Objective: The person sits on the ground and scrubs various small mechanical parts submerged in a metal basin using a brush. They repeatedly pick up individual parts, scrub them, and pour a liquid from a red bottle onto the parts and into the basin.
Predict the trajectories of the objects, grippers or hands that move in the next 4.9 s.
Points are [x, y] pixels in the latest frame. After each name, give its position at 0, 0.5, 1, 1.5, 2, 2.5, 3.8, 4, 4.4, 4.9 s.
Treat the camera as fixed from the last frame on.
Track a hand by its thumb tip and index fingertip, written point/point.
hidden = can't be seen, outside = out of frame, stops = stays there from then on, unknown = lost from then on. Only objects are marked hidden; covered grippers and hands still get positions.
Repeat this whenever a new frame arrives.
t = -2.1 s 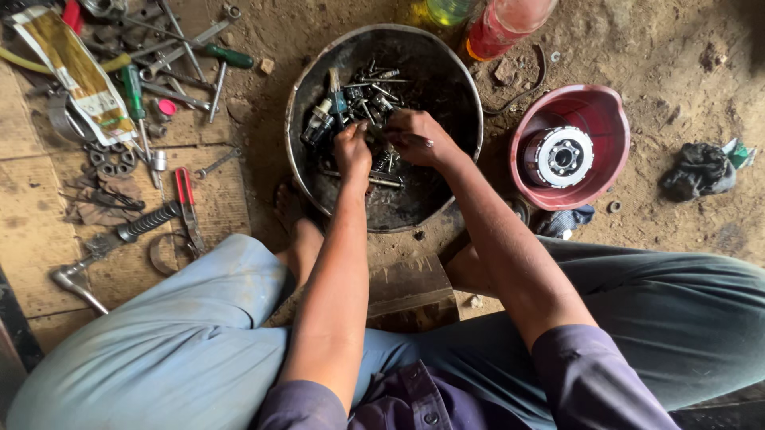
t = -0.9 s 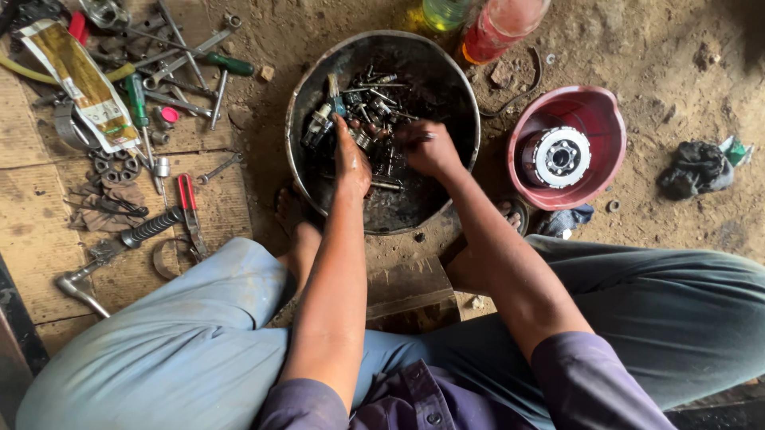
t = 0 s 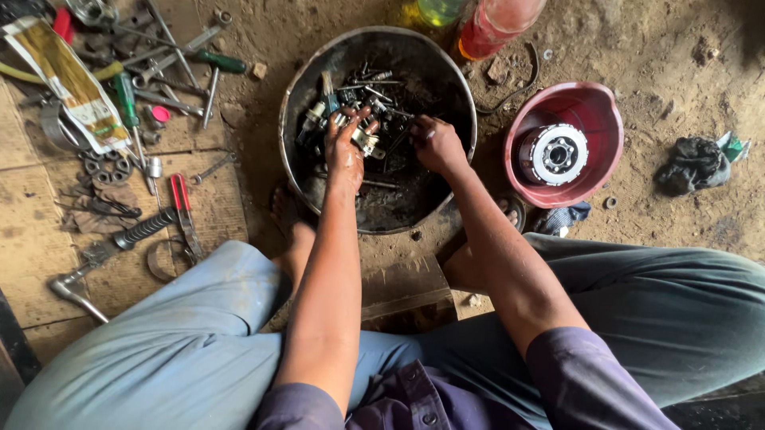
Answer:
red-handled cleaning brush: [421, 131] [402, 130] [445, 119] [390, 133] [414, 133] [422, 112] [440, 125] [426, 146] [437, 105] [444, 116]
small metal bracket part: [362, 137] [355, 128] [371, 132] [360, 129] [347, 138] [358, 142] [356, 132] [356, 132] [328, 122] hidden
left hand: [354, 116]/[351, 113] [346, 113]/[349, 106] [357, 119]/[359, 111] [352, 117]/[360, 113] [342, 127]/[348, 129] [357, 128]/[363, 124] [338, 119]/[332, 115] [335, 114]/[332, 110] [336, 118]/[332, 122] [316, 153]/[323, 130]
right hand: [412, 135]/[413, 123] [383, 142]/[380, 138] [410, 130]/[412, 128] [383, 135]/[377, 129] [405, 140]/[405, 137] [391, 135]/[386, 123] [406, 131]/[404, 119] [401, 141]/[403, 137] [418, 124]/[426, 113] [427, 123]/[437, 110]

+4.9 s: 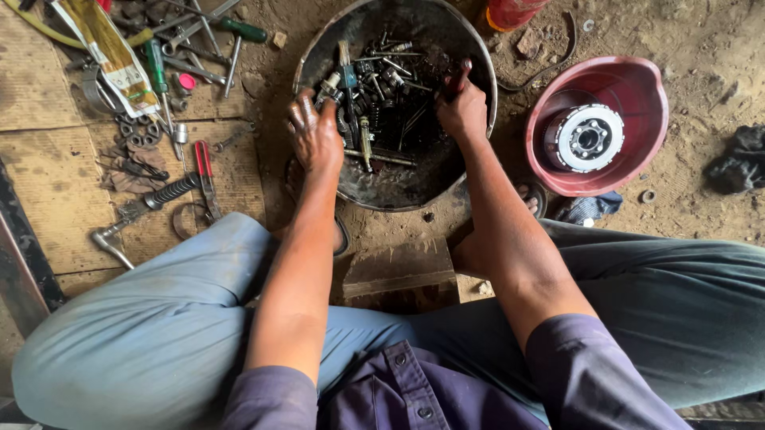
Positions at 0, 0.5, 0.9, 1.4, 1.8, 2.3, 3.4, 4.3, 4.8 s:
red-handled cleaning brush: [455, 88] [447, 89] [444, 84] [404, 114] [398, 94] [376, 111] [420, 112] [438, 71] [394, 100]
dark metal shaft: [382, 158] [383, 144] [393, 152] [365, 118] [362, 104] [363, 114] [338, 81] [348, 96] [309, 66]
left hand: [323, 121]/[330, 98] [398, 177]/[394, 171] [407, 176]/[406, 176] [351, 92]/[359, 95] [370, 115]/[367, 100] [377, 123]/[370, 110] [347, 89]/[324, 61] [356, 95]/[347, 78] [334, 48]/[317, 62]
right hand: [436, 95]/[449, 82] [436, 92]/[444, 79] [446, 91]/[456, 82] [406, 122]/[406, 119] [401, 105]/[403, 97] [391, 126]/[385, 112] [417, 131]/[423, 118] [433, 108]/[444, 93] [405, 83]/[416, 63]

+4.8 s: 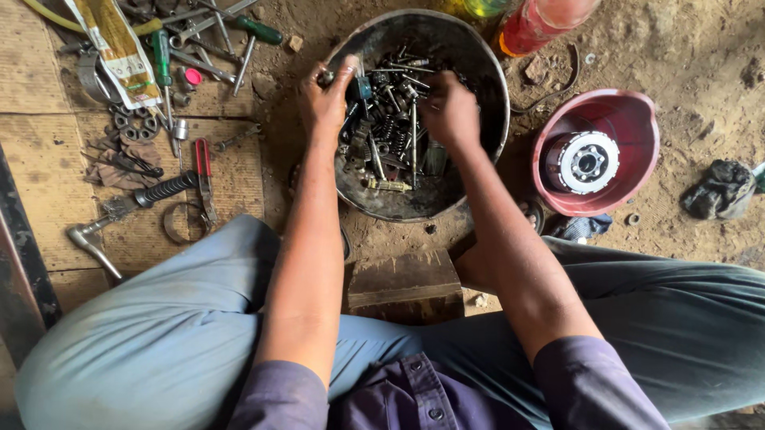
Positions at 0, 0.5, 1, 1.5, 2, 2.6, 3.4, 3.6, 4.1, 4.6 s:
red-handled cleaning brush: [438, 134] [436, 115] [436, 115] [444, 111] [411, 131] stops
dark metal shaft: [326, 80] [342, 108] [392, 114] [375, 127] [341, 112] [399, 128] [416, 131] [417, 138] [409, 135] [402, 145]
left hand: [353, 66]/[333, 77] [355, 94]/[344, 100] [394, 117]/[394, 110] [394, 133]/[373, 121] [351, 106]/[340, 94] [393, 108]/[396, 110] [416, 109]/[420, 113] [413, 118]/[415, 124] [397, 109]/[402, 114] [377, 111]/[388, 118]
right hand: [419, 106]/[430, 88] [345, 135]/[360, 97] [407, 118]/[403, 107] [437, 140]/[456, 122] [437, 151]/[447, 132] [408, 133]/[413, 121] [421, 139]/[429, 120] [435, 133]/[433, 123] [412, 155]/[412, 133] [408, 169]/[411, 133]

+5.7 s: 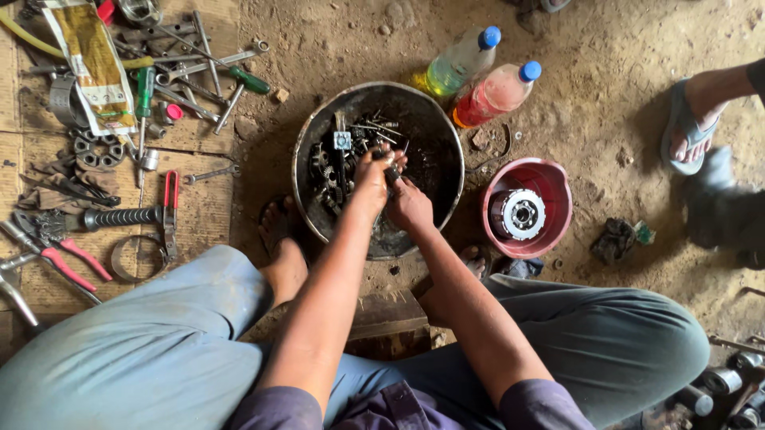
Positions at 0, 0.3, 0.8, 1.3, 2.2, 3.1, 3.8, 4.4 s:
red-labelled plastic bottle: [494, 96] [494, 96] [494, 96] [494, 96] [494, 96] [494, 96] [494, 96] [512, 131]
dark metal shaft: [387, 167] [364, 173] [387, 168] [396, 172] [393, 165] [367, 165] [354, 154] [358, 155]
left hand: [393, 150]/[389, 143] [358, 140]/[360, 149] [383, 164]/[386, 163] [396, 169]/[394, 173] [392, 171]/[388, 171] [370, 142]/[376, 148] [353, 139]/[360, 155] [343, 128]/[362, 144]
right hand: [389, 198]/[389, 179] [374, 189]/[370, 180] [411, 158]/[403, 170] [402, 168]/[400, 170] [402, 168]/[396, 171] [422, 120]/[429, 116] [501, 100]/[528, 54] [508, 129]/[520, 134]

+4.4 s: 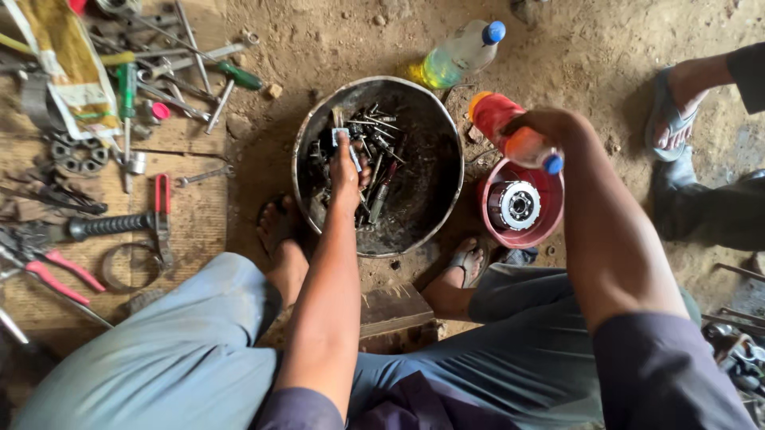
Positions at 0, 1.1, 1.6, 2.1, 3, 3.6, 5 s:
red-labelled plastic bottle: [512, 130] [554, 138] [549, 136] [554, 138] [559, 137] [556, 136] [572, 136]
dark metal shaft: [355, 161] [378, 140] [380, 144] [382, 139] [386, 135] [383, 124] [392, 147]
left hand: [339, 135]/[359, 150] [396, 143]/[383, 134] [394, 130]/[382, 145] [397, 126]/[389, 139] [408, 123]/[393, 130] [388, 120]/[385, 114] [400, 139]/[404, 126]
right hand: [501, 129]/[512, 133] [469, 147]/[511, 117] [466, 147]/[508, 116] [476, 147]/[511, 116] [485, 143]/[520, 118] [482, 144]/[516, 120] [493, 142]/[531, 120]

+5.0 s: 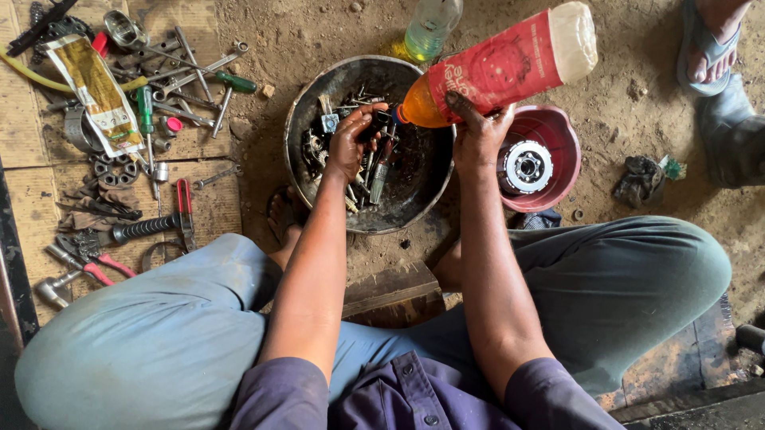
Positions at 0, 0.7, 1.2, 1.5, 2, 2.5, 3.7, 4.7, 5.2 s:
red-labelled plastic bottle: [497, 67] [499, 67] [493, 70] [487, 68] [486, 70] [484, 73] [486, 98] [483, 102] [486, 88]
dark metal shaft: [369, 127] [366, 126] [361, 134] [362, 124] [368, 123] [369, 129] [355, 121] [358, 119] [367, 131]
left hand: [373, 117]/[381, 105] [378, 126]/[373, 109] [359, 111]/[369, 121] [370, 108]/[357, 101] [374, 106]/[378, 120] [389, 128]/[385, 127] [363, 103]/[352, 107] [378, 113]/[364, 116] [388, 129]/[371, 128]
right hand: [455, 101]/[493, 73] [454, 100]/[490, 73] [448, 102]/[484, 72] [443, 105]/[480, 74] [446, 103]/[479, 74] [445, 106]/[479, 77] [469, 108]/[474, 99] [483, 107]/[485, 94] [455, 105]/[484, 89]

